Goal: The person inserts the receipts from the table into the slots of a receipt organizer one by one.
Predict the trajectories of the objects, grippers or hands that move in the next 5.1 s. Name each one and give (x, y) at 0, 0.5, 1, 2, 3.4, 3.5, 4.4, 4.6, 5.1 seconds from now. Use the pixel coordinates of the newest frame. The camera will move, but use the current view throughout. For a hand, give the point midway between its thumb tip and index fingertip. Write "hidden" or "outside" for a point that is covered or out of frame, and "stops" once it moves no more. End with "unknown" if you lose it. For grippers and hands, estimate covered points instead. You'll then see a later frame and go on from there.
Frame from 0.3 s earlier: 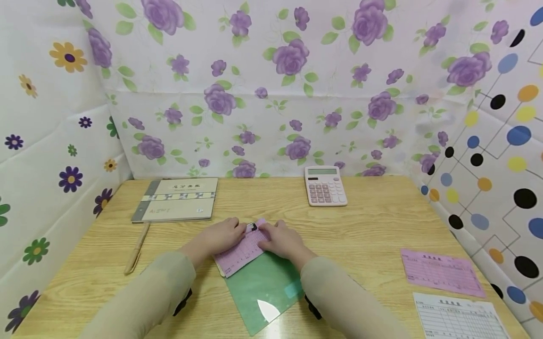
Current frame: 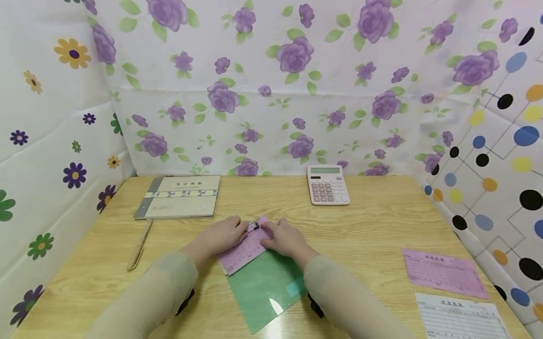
pink receipt: (445, 273) (445, 273) (445, 273) (445, 273) (432, 269) (428, 267) (385, 250) (386, 250) (389, 252)
right hand: (258, 231) (279, 230) (315, 234) (361, 239) (402, 256) (398, 255) (365, 239) (384, 245) (404, 251)

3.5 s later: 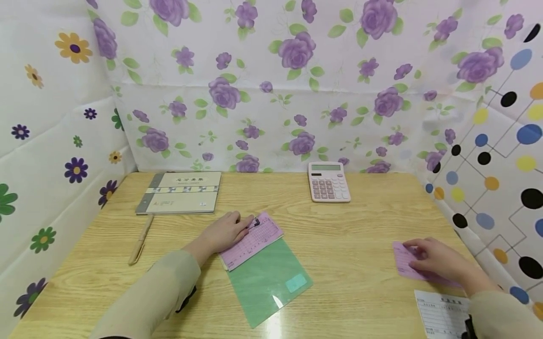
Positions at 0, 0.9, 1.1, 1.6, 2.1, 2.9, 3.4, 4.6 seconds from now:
pink receipt: (428, 265) (385, 248) (387, 248) (389, 249) (392, 247) (389, 246) (388, 244) (323, 233)
right hand: (398, 253) (365, 237) (385, 242) (404, 249) (402, 250) (404, 245) (404, 239) (340, 221)

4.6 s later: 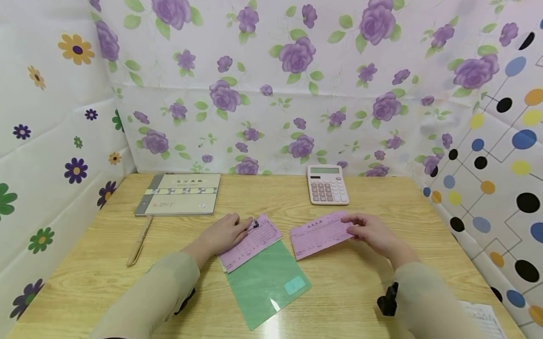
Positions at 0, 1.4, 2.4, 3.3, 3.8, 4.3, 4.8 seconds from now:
pink receipt: (322, 234) (313, 231) (278, 244) (252, 257) (250, 256) (244, 250) (243, 251)
right hand: (339, 223) (329, 214) (293, 225) (263, 236) (260, 239) (256, 234) (258, 233)

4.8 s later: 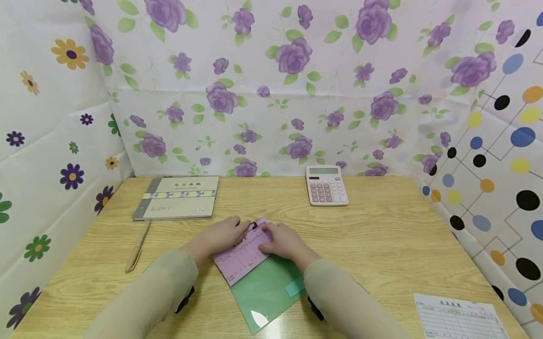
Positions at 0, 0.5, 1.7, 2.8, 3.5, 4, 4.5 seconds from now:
white receipt: (459, 318) (459, 318) (459, 318) (459, 318) (459, 318) (452, 312) (440, 300)
right hand: (257, 235) (257, 234) (269, 236) (337, 254) (389, 274) (397, 275) (390, 264)

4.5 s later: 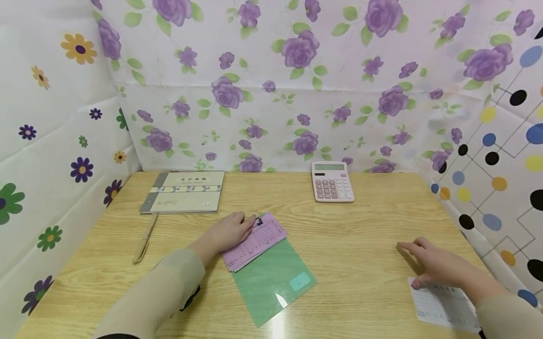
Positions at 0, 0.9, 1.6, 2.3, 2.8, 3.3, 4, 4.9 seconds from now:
white receipt: (446, 303) (417, 275) (405, 260) (398, 258) (397, 256) (397, 261) (391, 250) (353, 235)
right hand: (396, 262) (400, 258) (397, 251) (412, 255) (410, 254) (410, 251) (403, 239) (371, 220)

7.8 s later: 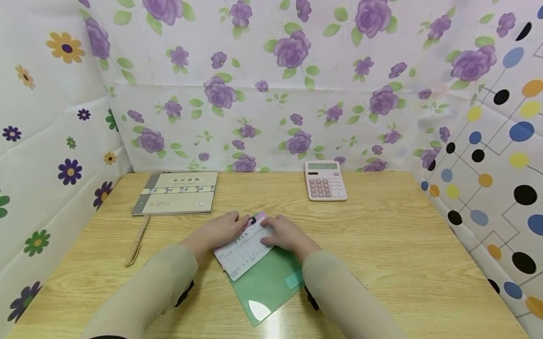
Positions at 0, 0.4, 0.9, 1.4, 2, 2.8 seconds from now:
white receipt: (244, 249) (243, 246) (244, 242) (245, 243) (247, 242) (262, 239)
translucent green clipboard: hidden (260, 268) (260, 267) (261, 267) (262, 266) (272, 268)
right hand: (258, 231) (257, 228) (257, 224) (259, 225) (265, 226) (280, 233)

